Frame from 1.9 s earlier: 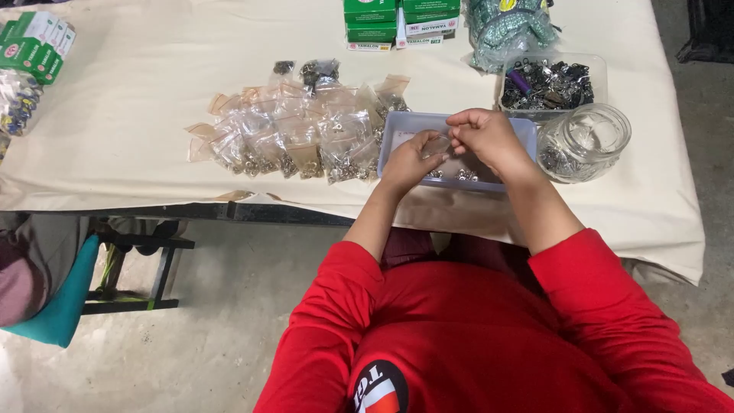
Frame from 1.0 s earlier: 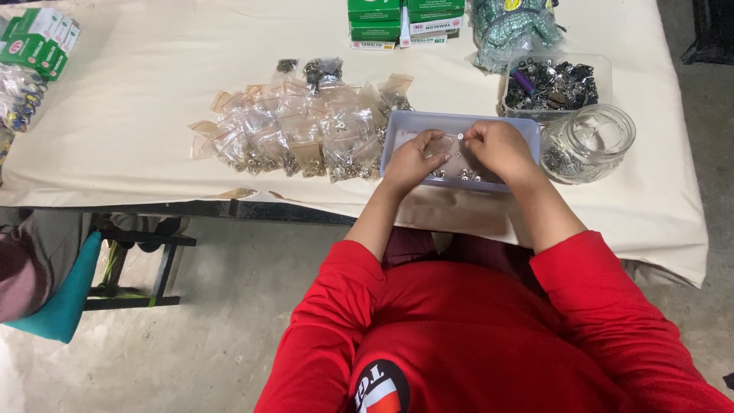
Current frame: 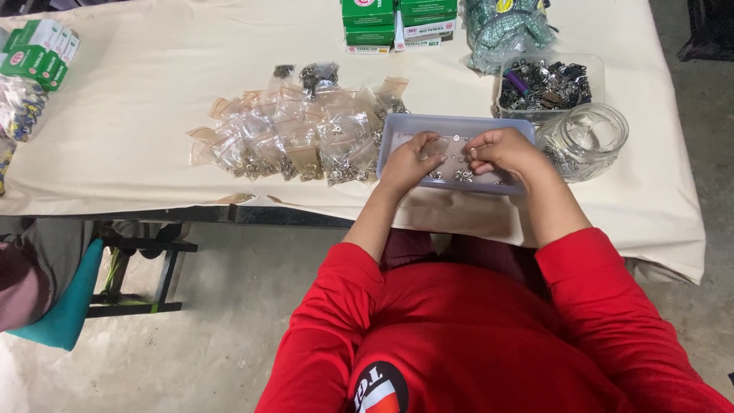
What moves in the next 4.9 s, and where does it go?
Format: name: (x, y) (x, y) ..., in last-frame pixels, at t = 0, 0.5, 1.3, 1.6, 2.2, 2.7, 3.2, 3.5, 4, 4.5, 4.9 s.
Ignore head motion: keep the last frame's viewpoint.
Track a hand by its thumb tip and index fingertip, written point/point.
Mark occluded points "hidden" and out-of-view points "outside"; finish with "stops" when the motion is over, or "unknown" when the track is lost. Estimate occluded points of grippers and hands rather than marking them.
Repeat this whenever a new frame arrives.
right hand: (468, 157)/(465, 150) (449, 135)/(445, 126) (451, 128)/(447, 121) (443, 129)/(439, 129) (445, 139)/(447, 141) (455, 131)/(451, 127) (459, 136)/(456, 133) (456, 168)/(464, 163) (466, 177)/(465, 175) (458, 177)/(457, 172) (465, 164)/(467, 165)

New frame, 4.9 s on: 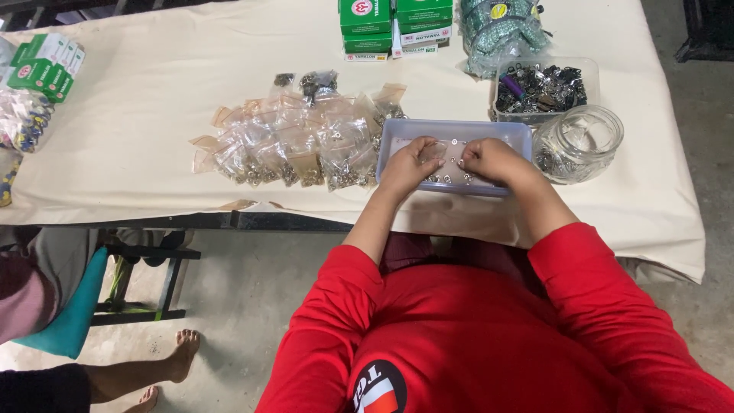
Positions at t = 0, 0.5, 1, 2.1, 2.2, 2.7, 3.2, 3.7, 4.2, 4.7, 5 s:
small clear zip bag of silver metal parts: (432, 153) (432, 152) (433, 152) (433, 153) (433, 153) (434, 154) (433, 154) (434, 154) (432, 155) (434, 142) (444, 143)
left hand: (442, 165)/(436, 143) (440, 166)/(434, 143) (443, 167)/(437, 142) (443, 166)/(437, 142) (443, 166)/(437, 142) (442, 166)/(436, 143) (442, 167)/(437, 143) (443, 166)/(437, 142) (444, 167)/(440, 142) (445, 154)/(446, 137) (454, 162)/(456, 149)
right hand: (463, 168)/(465, 169) (471, 143)/(471, 145) (451, 142)/(451, 138) (452, 146)/(450, 141) (455, 145)/(454, 141) (461, 182)/(465, 172) (470, 177)/(468, 176) (463, 147)/(453, 148) (449, 159)/(447, 156) (442, 133)/(437, 121) (448, 135)/(449, 129)

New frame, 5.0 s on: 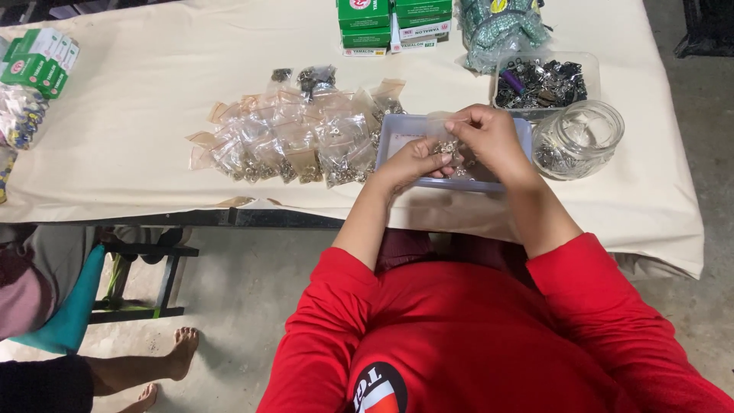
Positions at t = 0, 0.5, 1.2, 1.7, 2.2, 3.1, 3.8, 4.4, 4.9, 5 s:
small clear zip bag of silver metal parts: (444, 139) (447, 139) (383, 101) stops
small clear zip bag with brass-colored parts: hidden hidden hidden hidden hidden (237, 178) (240, 178) (229, 153) (418, 171) (449, 189)
left hand: (454, 158)/(456, 145) (458, 157)/(455, 138) (382, 96)/(384, 92) (386, 111)/(392, 106) (380, 107)/(376, 85) (232, 171)/(215, 169) (226, 165)/(215, 163) (205, 138)/(208, 138) (398, 163)/(397, 160) (427, 178)/(427, 174)
right hand: (448, 131)/(449, 125) (451, 128)/(453, 132) (511, 209)/(509, 193) (513, 216)/(505, 205) (509, 225)/(500, 214) (490, 235)/(481, 227) (484, 238)/(475, 229) (480, 240)/(471, 232) (449, 214)/(455, 172) (454, 209)/(448, 202)

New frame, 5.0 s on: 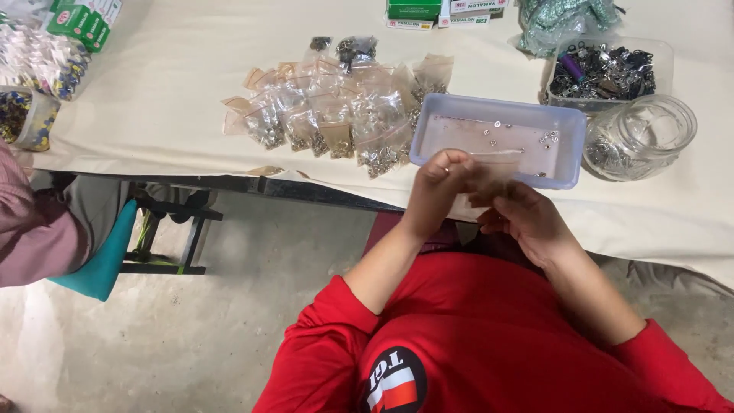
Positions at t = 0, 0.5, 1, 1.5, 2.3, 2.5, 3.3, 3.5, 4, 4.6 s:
small clear zip bag with brass-colored parts: (491, 178) (489, 191) (490, 201) (496, 199) (491, 195) (486, 186) (483, 199) (484, 213) (488, 223) (483, 235)
left hand: (470, 164)/(469, 160) (492, 193)/(499, 201) (377, 175)/(351, 136) (372, 163)/(359, 116) (417, 166)/(388, 120) (492, 195)/(503, 176) (489, 205)/(490, 199) (494, 215)/(499, 218) (495, 214)/(505, 226) (490, 230)/(503, 242)
right hand: (494, 200)/(487, 192) (490, 209)/(492, 212) (492, 213)/(493, 217) (496, 215)/(498, 219) (495, 206)/(496, 213) (490, 198)/(489, 203) (493, 203)/(493, 198) (496, 210)/(502, 211) (498, 230)/(495, 221) (493, 238)/(491, 240)

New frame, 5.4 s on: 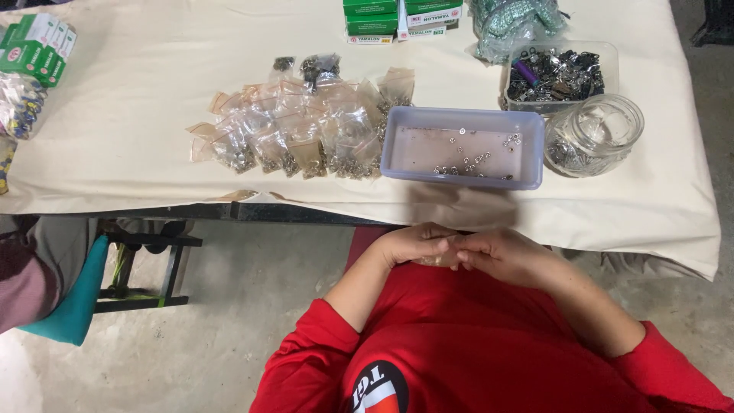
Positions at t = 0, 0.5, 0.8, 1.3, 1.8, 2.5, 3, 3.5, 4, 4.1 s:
small clear zip bag with brass-colored parts: (443, 255) (444, 257) (443, 226) (420, 124) (424, 128) (425, 125) (429, 126) (438, 134) (442, 138) (443, 137)
left hand: (453, 248)/(471, 253) (448, 267)/(470, 247) (451, 236)/(464, 215) (428, 118)/(420, 101) (434, 130)/(427, 114) (436, 129)/(427, 112) (440, 131)/(431, 114) (447, 143)/(441, 122) stops
right hand: (457, 252)/(447, 256) (462, 250)/(442, 247) (465, 217)/(445, 218) (470, 149)/(464, 147) (461, 141)/(449, 137) (488, 144)/(481, 139) (463, 168)/(468, 164) (467, 145)/(465, 137) (461, 116)/(464, 108) (459, 118)/(463, 110)

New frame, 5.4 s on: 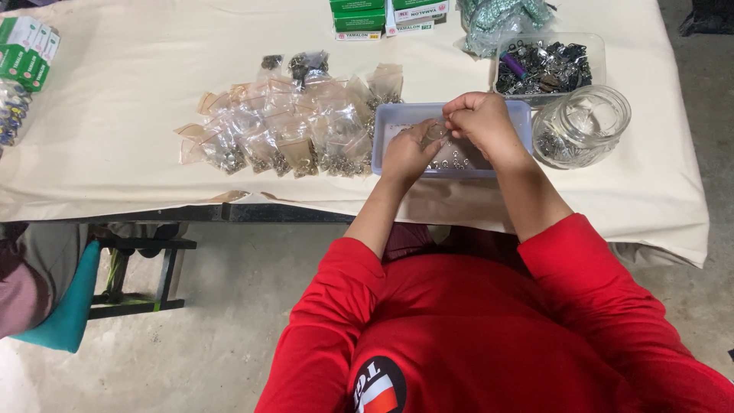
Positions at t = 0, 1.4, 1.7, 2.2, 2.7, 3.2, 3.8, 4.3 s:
small clear zip bag with brass-colored parts: (434, 135) (431, 134) (432, 135) (431, 135) (431, 133) (432, 134) (429, 134) (430, 120)
right hand: (453, 115)/(444, 109) (446, 164)/(452, 157) (442, 164)/(446, 160) (458, 156)/(462, 159) (462, 143)/(460, 145) (450, 126)/(450, 124) (442, 131)/(441, 130) (441, 101)/(448, 66)

